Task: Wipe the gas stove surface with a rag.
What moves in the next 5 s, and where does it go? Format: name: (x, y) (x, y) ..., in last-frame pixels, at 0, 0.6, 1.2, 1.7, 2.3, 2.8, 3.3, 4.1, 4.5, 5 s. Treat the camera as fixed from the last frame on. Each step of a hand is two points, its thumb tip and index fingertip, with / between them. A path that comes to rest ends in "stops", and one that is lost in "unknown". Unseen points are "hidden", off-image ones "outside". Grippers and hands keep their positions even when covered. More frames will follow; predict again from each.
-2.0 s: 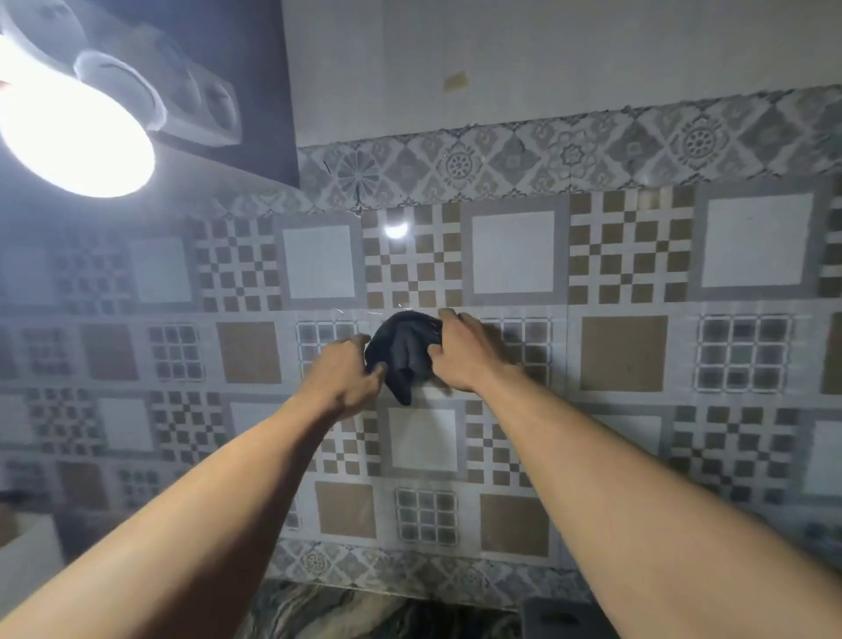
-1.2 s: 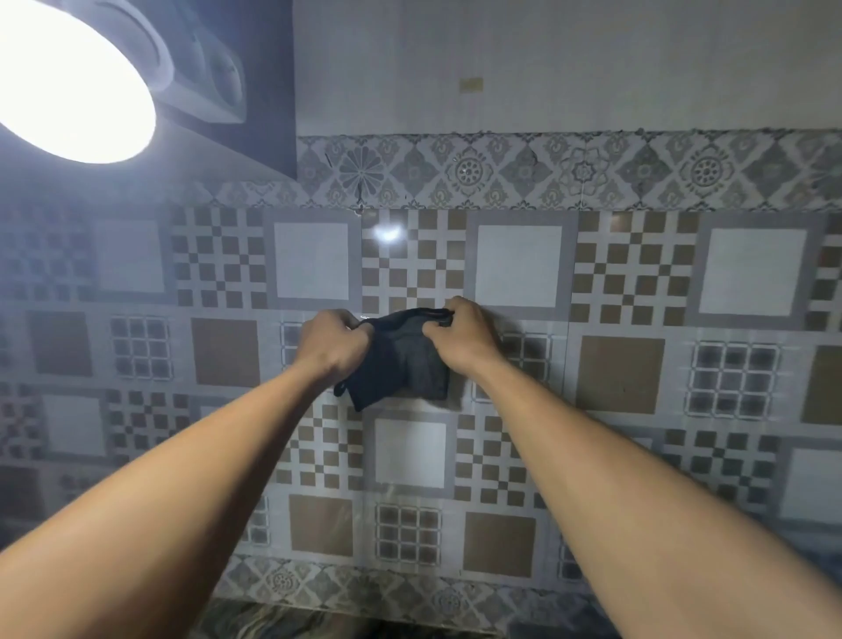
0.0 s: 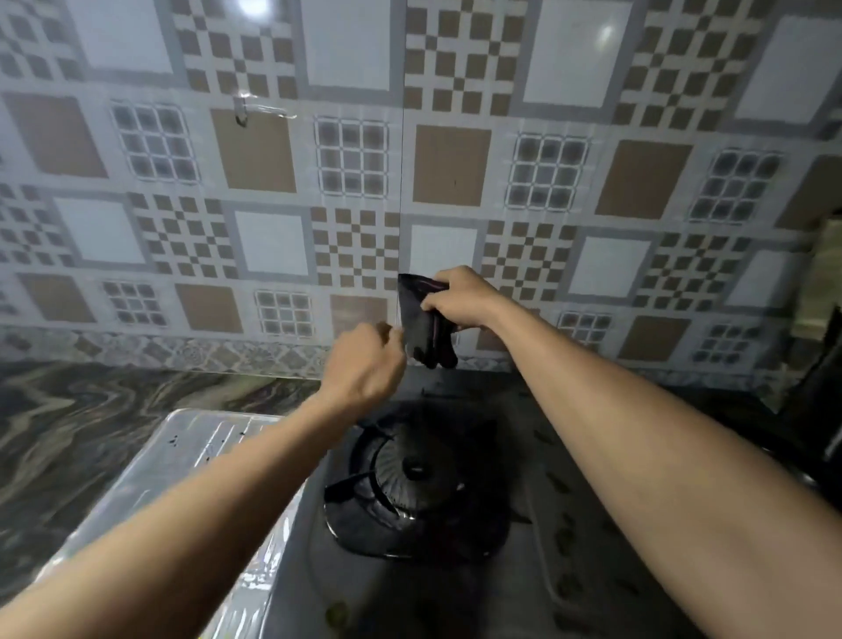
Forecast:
dark rag with red trim and loop: (425, 320) (386, 374) (375, 385) (384, 386) (456, 387) (487, 392) (587, 407) (634, 450) (551, 457) (557, 496)
left hand: (398, 325)/(397, 355) (439, 437)/(385, 396) (430, 442)/(377, 400) (429, 443)/(379, 401) (453, 434)/(411, 390) (499, 441)/(457, 390) (510, 454)/(489, 398) (508, 463)/(486, 406) (498, 457)/(483, 408) (514, 466)/(487, 414)
right hand: (428, 306)/(431, 307) (420, 357)/(390, 374) (363, 381)/(350, 353) (382, 378)/(358, 362) (450, 390)/(431, 376) (480, 388)/(466, 366) (576, 394)/(575, 371) (606, 429)/(603, 405) (530, 439)/(522, 411) (537, 475)/(530, 442)

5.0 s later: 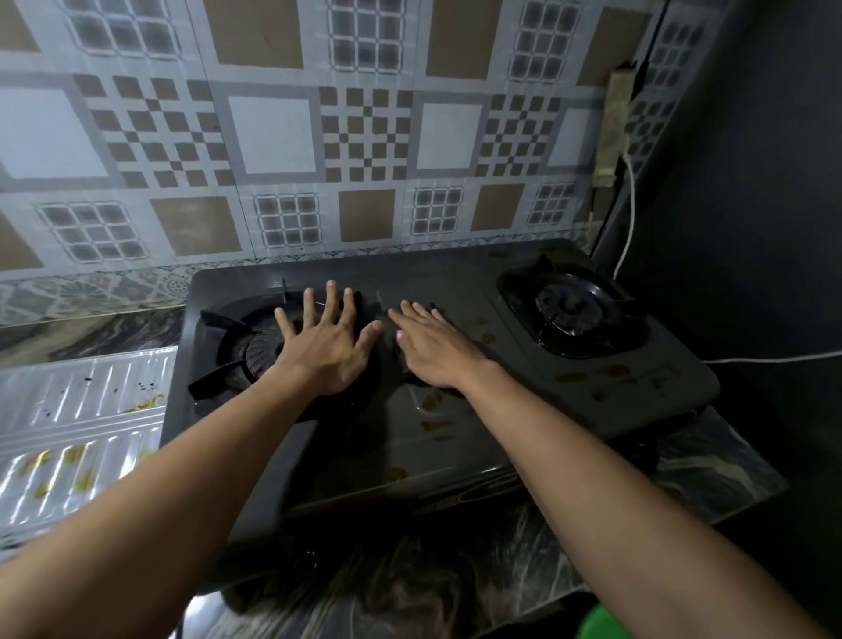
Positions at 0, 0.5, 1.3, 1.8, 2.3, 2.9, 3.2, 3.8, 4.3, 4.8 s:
dark rag with red trim and loop: (421, 343) (499, 346) (425, 405) (442, 430) (496, 409) (560, 403) (561, 400) (615, 394) (671, 384) (669, 375)
left hand: (378, 323)/(350, 287) (382, 329)/(358, 291) (369, 330)/(350, 297) (379, 343)/(373, 309) (393, 336)/(368, 301) (495, 361)/(478, 329) (504, 366)/(477, 330) (508, 363)/(484, 343) (509, 360)/(484, 328) (515, 362)/(485, 329)
right hand: (401, 328)/(395, 305) (484, 323)/(491, 303) (401, 386)/(397, 358) (411, 412)/(404, 377) (474, 390)/(463, 354) (542, 382)/(540, 354) (543, 381)/(542, 361) (601, 379)/(601, 356) (659, 366)/(659, 350) (665, 362)/(665, 348)

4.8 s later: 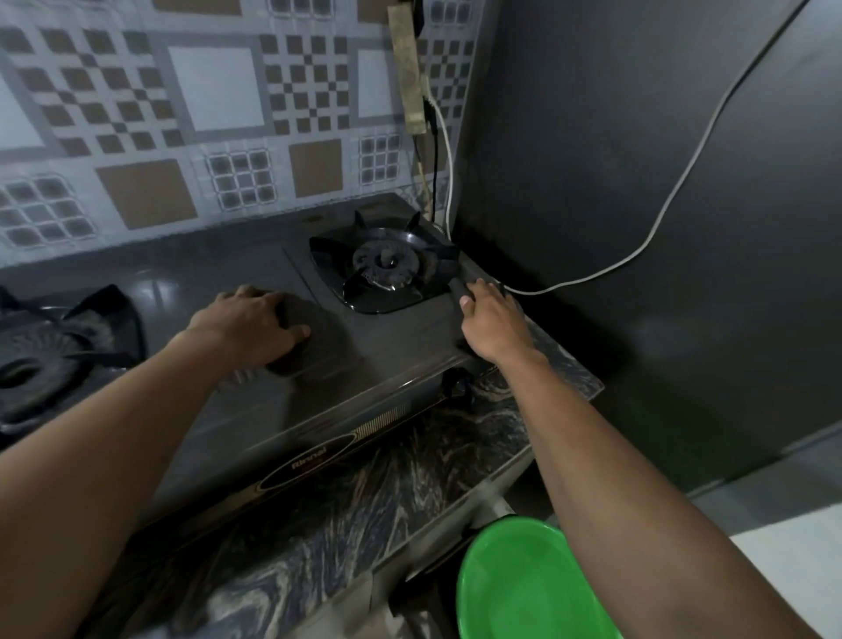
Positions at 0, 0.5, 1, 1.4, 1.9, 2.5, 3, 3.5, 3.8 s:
dark rag with red trim and loop: (476, 310) (490, 288) (472, 257) (437, 219) (398, 198) (353, 203) (321, 212) (266, 240) (277, 267)
left hand: (311, 327)/(286, 298) (310, 325)/(283, 287) (310, 315)/(276, 292) (314, 309)/(284, 282) (297, 298)/(262, 257) (278, 297)/(243, 258) (274, 297)/(239, 257) (232, 281)/(215, 275) (199, 296)/(208, 287)
right hand: (467, 297)/(473, 284) (483, 270)/(481, 257) (448, 239)/(441, 228) (412, 208)/(406, 198) (389, 193)/(392, 184) (346, 206)/(351, 197) (313, 207)/(314, 205) (260, 238)/(251, 228) (257, 266)/(241, 234)

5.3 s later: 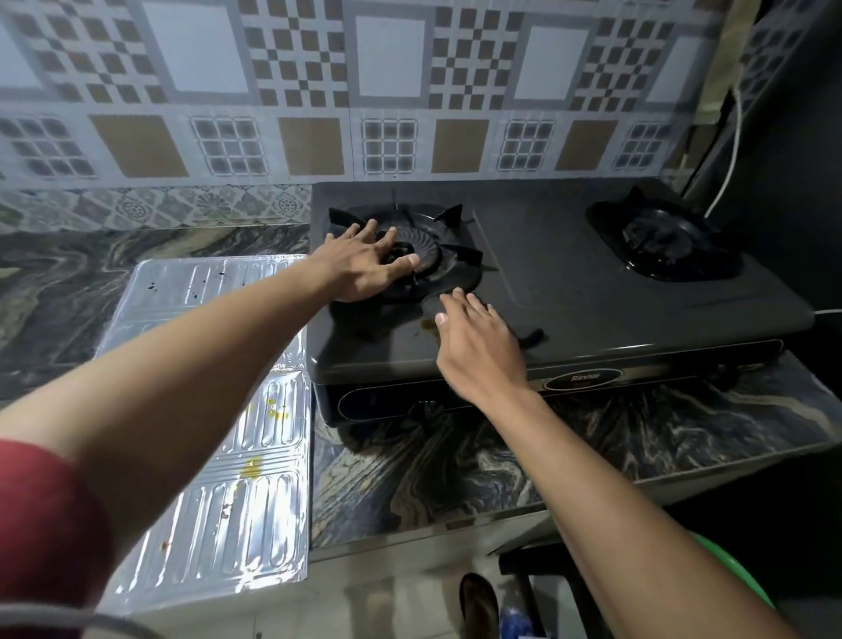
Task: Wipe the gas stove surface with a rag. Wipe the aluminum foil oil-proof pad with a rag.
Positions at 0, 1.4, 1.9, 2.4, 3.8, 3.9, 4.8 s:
dark rag with red trim and loop: (484, 337) (382, 298) (322, 338) (176, 317) (170, 317) (176, 316) (173, 310)
left hand: (417, 260)/(392, 225) (325, 263)/(335, 256) (303, 251)/(288, 277) (135, 241)/(160, 256) (136, 292)/(141, 262) (125, 314)/(138, 256) (114, 329)/(141, 267)
right hand: (444, 315)/(446, 293) (376, 271)/(357, 257) (312, 307)/(311, 276) (198, 274)/(187, 274) (171, 286)/(187, 260) (153, 299)/(186, 279) (150, 308)/(166, 273)

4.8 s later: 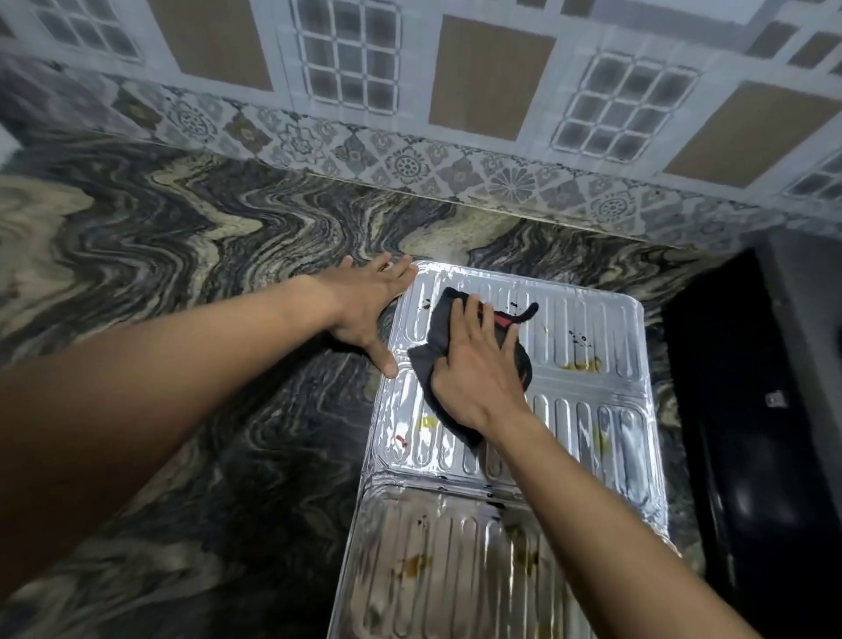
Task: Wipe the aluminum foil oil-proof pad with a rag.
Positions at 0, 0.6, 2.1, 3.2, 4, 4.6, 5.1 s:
dark rag with red trim and loop: (467, 362) (467, 331) (462, 324) (485, 418) (602, 476) (554, 455) (440, 511)
left hand: (396, 376)/(414, 266) (397, 376)/(412, 262) (397, 376)/(410, 261) (387, 432)/(414, 318) (394, 437)/(419, 318) (373, 506)/(400, 344) (367, 505)/(395, 344)
right hand: (441, 353)/(460, 295) (437, 329)/(434, 285) (427, 327)/(424, 277) (457, 432)/(446, 373) (578, 463)/(592, 417) (521, 446)/(536, 400) (400, 539)/(392, 474)

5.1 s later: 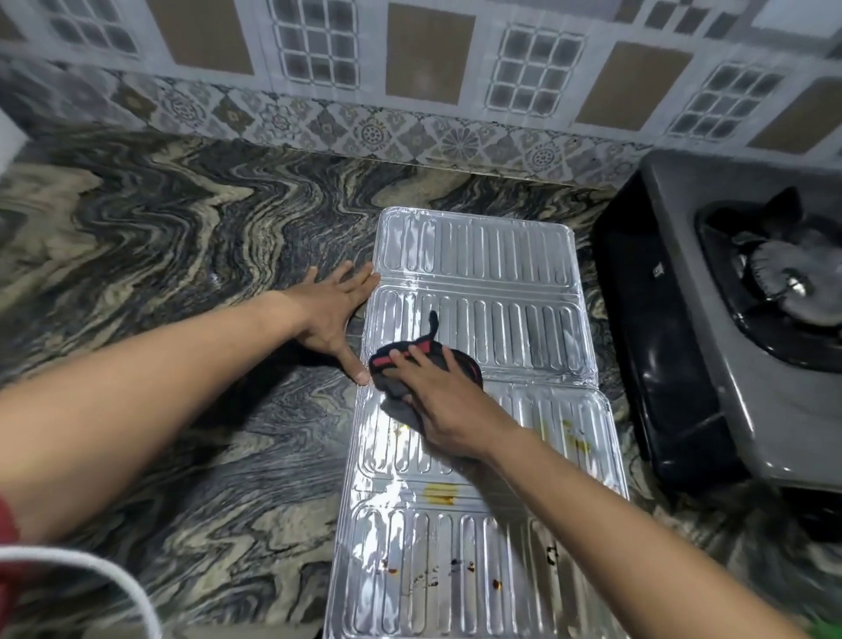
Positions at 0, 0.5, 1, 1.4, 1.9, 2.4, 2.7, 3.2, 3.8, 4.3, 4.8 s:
dark rag with red trim and loop: (424, 379) (526, 401) (565, 417) (457, 423) (504, 484) (440, 507) (405, 552) (510, 535) (389, 574) (586, 571) (602, 604)
left hand: (367, 382)/(377, 271) (370, 384)/(387, 271) (374, 409)/(396, 310) (370, 407)/(395, 308) (368, 400)/(393, 307) (372, 400)/(396, 307) (375, 402)/(404, 314) (378, 453)/(394, 351) (378, 455)/(392, 351) (374, 443)/(384, 368) (590, 627)/(542, 614)
right hand: (394, 398)/(384, 360) (503, 404)/(509, 364) (534, 412)/(552, 373) (422, 426)/(433, 381) (476, 490)/(477, 439) (407, 523)/(406, 474) (375, 572)/(377, 508) (482, 550)/(474, 501) (350, 604)/(352, 536) (553, 579)/(551, 519) (598, 558)/(555, 489)

